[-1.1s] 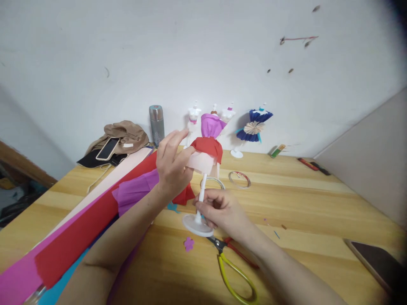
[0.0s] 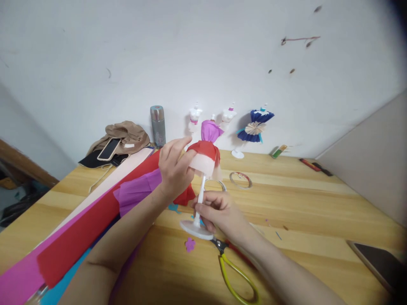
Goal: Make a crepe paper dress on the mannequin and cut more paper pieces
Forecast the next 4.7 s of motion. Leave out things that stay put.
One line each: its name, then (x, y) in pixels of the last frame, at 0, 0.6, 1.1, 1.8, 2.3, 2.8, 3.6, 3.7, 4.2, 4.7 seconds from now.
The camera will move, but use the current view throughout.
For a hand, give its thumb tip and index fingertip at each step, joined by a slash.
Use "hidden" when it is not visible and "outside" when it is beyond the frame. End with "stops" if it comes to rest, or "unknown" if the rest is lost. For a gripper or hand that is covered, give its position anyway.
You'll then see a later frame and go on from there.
mannequin in purple and red paper dress: (205, 156) (205, 156) (205, 158) (186, 191) (190, 216) (185, 224) (185, 224) (186, 224) (188, 229) (188, 231)
left hand: (186, 156)/(196, 156) (185, 156)/(192, 157) (169, 148)/(180, 147) (189, 179)/(187, 173) (204, 207)/(201, 191) (201, 216)/(199, 196) (198, 216)/(199, 193) (198, 217)/(199, 193) (207, 219)/(208, 197) (207, 224)/(209, 199)
right hand: (189, 206)/(195, 215) (188, 206)/(196, 212) (187, 204)/(197, 212) (200, 239)/(214, 242) (200, 222)/(209, 221) (194, 235)/(203, 230) (220, 210)/(223, 223) (221, 206)/(221, 217) (205, 216)/(203, 220) (207, 212)/(208, 222)

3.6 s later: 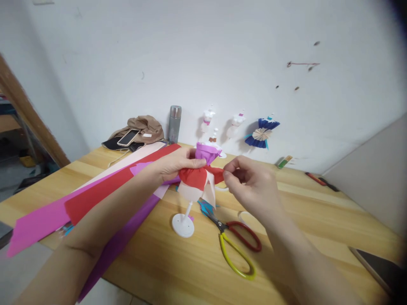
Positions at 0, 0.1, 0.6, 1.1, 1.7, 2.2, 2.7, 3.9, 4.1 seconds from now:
left hand: (212, 163)/(211, 159) (212, 164)/(211, 159) (218, 165)/(218, 162) (218, 167)/(219, 162) (223, 166)/(220, 165) (218, 166)/(216, 165) (216, 164)/(215, 165) (215, 164)/(217, 163) (211, 152)/(209, 157)
right hand: (227, 173)/(229, 180) (228, 171)/(228, 176) (215, 173)/(212, 177) (216, 171)/(216, 180) (217, 170)/(216, 181) (209, 167)/(215, 176) (211, 166)/(217, 173) (213, 170)/(219, 173) (214, 176)/(224, 174)

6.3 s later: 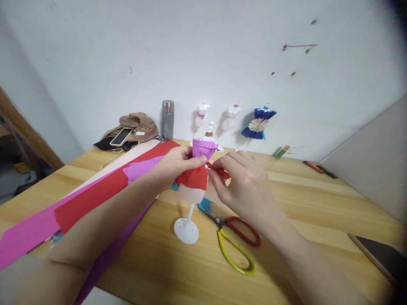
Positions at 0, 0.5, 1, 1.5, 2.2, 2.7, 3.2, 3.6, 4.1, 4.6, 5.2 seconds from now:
mannequin in purple and red paper dress: (196, 180) (196, 182) (198, 186) (198, 186) (196, 182) (195, 176) (196, 176) (196, 174) (194, 169) (194, 169) (197, 179)
left hand: (217, 161)/(209, 159) (216, 163)/(211, 159) (218, 169)/(215, 162) (216, 166)/(212, 162) (216, 165)/(211, 161) (211, 153)/(206, 157) (210, 152)/(205, 156) (209, 150)/(204, 155) (203, 143)/(200, 153) (202, 143)/(201, 152) (214, 155)/(210, 154)
right hand: (212, 167)/(213, 176) (213, 167)/(216, 177) (214, 170)/(222, 179) (215, 167)/(220, 174) (215, 170)/(218, 176) (212, 180)/(214, 179) (205, 185)/(210, 179) (213, 180)/(214, 181) (205, 185)/(208, 174) (214, 168)/(210, 170) (217, 164)/(214, 164)

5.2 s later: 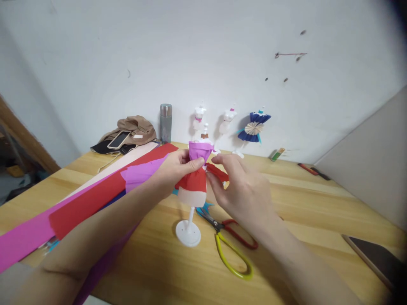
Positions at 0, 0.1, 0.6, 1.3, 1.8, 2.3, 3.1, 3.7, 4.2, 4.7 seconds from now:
left hand: (211, 159)/(207, 158) (212, 161)/(208, 158) (214, 163)/(209, 161) (215, 168)/(213, 161) (215, 165)/(213, 162) (213, 163)/(213, 163) (210, 160)/(207, 163) (211, 161)/(205, 165) (210, 162)/(203, 164) (211, 160)/(203, 162)
right hand: (214, 167)/(211, 168) (214, 167)/(212, 167) (214, 169)/(214, 178) (215, 172)/(213, 182) (217, 171)/(211, 177) (220, 174)/(215, 180) (215, 170)/(216, 179) (206, 177)/(208, 181) (210, 177)/(205, 179) (207, 180)/(195, 176)

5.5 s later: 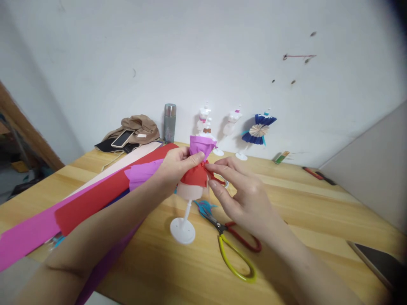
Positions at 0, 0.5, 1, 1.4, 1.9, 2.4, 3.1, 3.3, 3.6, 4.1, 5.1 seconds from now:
mannequin in purple and red paper dress: (195, 178) (198, 179) (201, 180) (200, 179) (203, 182) (201, 179) (196, 170) (195, 169) (196, 169) (200, 187) (207, 198)
left hand: (213, 153)/(204, 158) (214, 157)/(206, 158) (213, 153)/(209, 158) (212, 153)/(208, 160) (212, 157)/(214, 159) (208, 151)/(208, 159) (200, 144)/(198, 154) (199, 143)/(197, 153) (200, 142)/(198, 153) (209, 160)/(207, 171) (221, 171)/(220, 181)
right hand: (212, 178)/(198, 171) (213, 175)/(201, 175) (229, 167)/(213, 169) (218, 170)/(207, 171) (224, 168)/(216, 170) (216, 176)/(209, 170) (233, 169)/(220, 165) (216, 185)/(196, 187) (213, 181)/(210, 173) (229, 156)/(222, 150) (234, 176)/(211, 165)

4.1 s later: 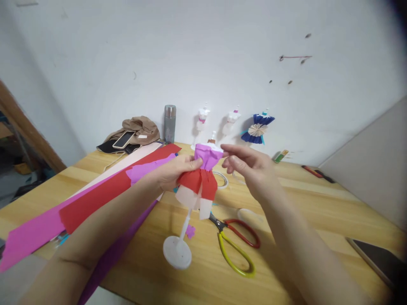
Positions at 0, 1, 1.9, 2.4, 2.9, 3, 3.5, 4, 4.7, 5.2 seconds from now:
mannequin in purple and red paper dress: (199, 185) (207, 195) (207, 188) (208, 189) (204, 185) (203, 183) (194, 175) (198, 180) (206, 182) (207, 188)
scissors with yellow and red handles: (230, 236) (230, 236) (230, 236) (230, 236) (230, 236) (230, 236) (226, 234) (256, 246) (253, 228) (252, 231)
left hand: (208, 158)/(206, 169) (219, 169)/(219, 179) unknown
right hand: (227, 155)/(221, 149) (232, 173)/(210, 163) (213, 172)/(211, 148) (215, 163)/(213, 148) (215, 162)/(209, 154) (215, 169)/(210, 160) (239, 245)/(222, 223) (266, 255)/(243, 229) (244, 219)/(233, 223) (252, 241)/(228, 225)

